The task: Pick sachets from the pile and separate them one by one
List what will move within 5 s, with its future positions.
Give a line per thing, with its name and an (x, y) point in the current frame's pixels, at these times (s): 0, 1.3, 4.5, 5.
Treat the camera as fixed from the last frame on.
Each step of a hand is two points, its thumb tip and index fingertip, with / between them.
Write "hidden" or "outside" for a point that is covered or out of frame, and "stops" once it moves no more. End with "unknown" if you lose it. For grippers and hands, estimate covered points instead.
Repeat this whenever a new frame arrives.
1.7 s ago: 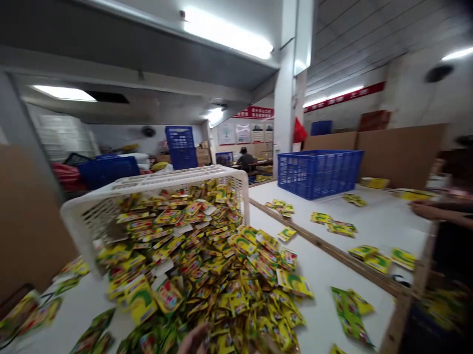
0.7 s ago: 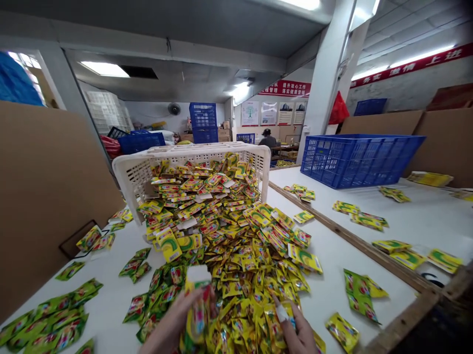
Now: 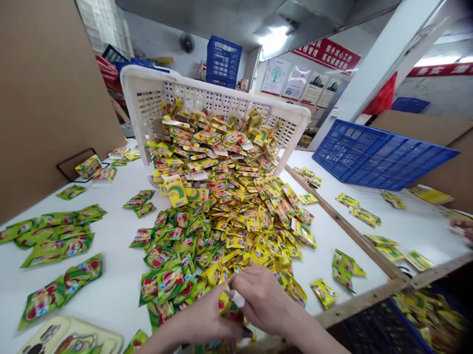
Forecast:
small yellow carton: (232, 309) (329, 220) stops
small yellow carton: (176, 192) (176, 192) (224, 267) (246, 310)
bunch of green and yellow sachets: hidden hidden (288, 283) (259, 295)
left hand: (239, 332)/(244, 311) (200, 261)/(207, 242) (245, 260)/(243, 254) (273, 341)/(273, 301)
right hand: (235, 293)/(236, 297) (262, 263)/(259, 258) (288, 280)/(283, 263) (285, 314)/(259, 314)

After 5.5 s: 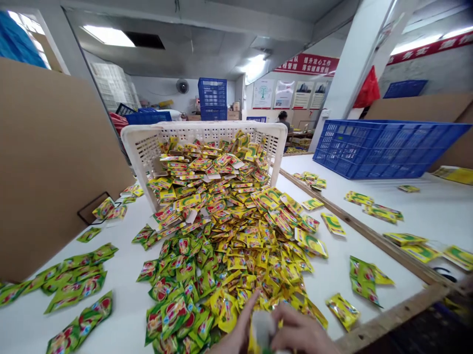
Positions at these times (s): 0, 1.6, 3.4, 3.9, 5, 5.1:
left hand: outside/(259, 291) (202, 216)/(204, 215) outside/(287, 322) (179, 312)/(186, 289) (234, 309)/(216, 258) (231, 312)/(207, 258)
right hand: (280, 344)/(276, 352) (260, 296)/(256, 286) (293, 346)/(283, 345) (258, 278)/(256, 270) (236, 294)/(229, 278) (229, 311)/(232, 265)

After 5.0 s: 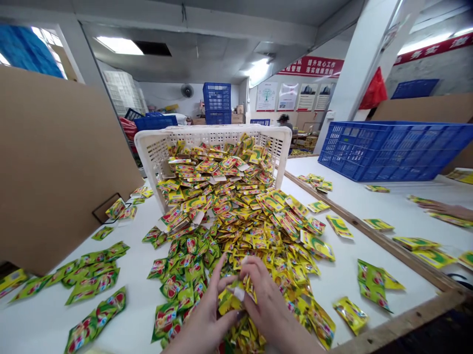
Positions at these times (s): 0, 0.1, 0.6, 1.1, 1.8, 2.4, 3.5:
small yellow carton: hidden hidden (186, 218) (224, 276) (242, 318) (247, 329) (341, 218)
bunch of green and yellow sachets: (235, 293) (234, 298) (278, 292) (242, 293) (256, 295) (248, 317) hidden
left hand: (242, 307)/(223, 258) (240, 310)/(216, 258) (192, 224)/(188, 213) (214, 260)/(228, 252) (268, 347)/(264, 296) outside/(263, 304) (208, 256)/(209, 246)
right hand: (244, 293)/(237, 277) (237, 309)/(239, 265) (276, 296)/(272, 296) (238, 301)/(230, 291) (257, 299)/(246, 301) (265, 323)/(257, 330) (265, 266)/(262, 261)

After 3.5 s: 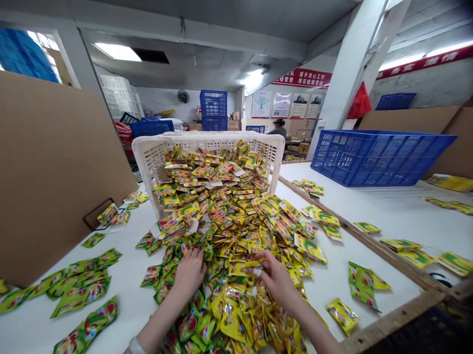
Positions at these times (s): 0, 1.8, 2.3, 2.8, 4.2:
small yellow carton: hidden (206, 239) (239, 260) (221, 282) hidden
bunch of green and yellow sachets: hidden (249, 288) (245, 282) (262, 294) hidden
left hand: (204, 261)/(205, 252) (197, 245)/(196, 230) (223, 269)/(224, 251) (235, 286)/(238, 277) (221, 279)/(231, 263)
right hand: (260, 270)/(258, 265) (248, 286)/(241, 276) (249, 288)/(244, 271) (259, 297)/(253, 292) (304, 261)/(297, 244)

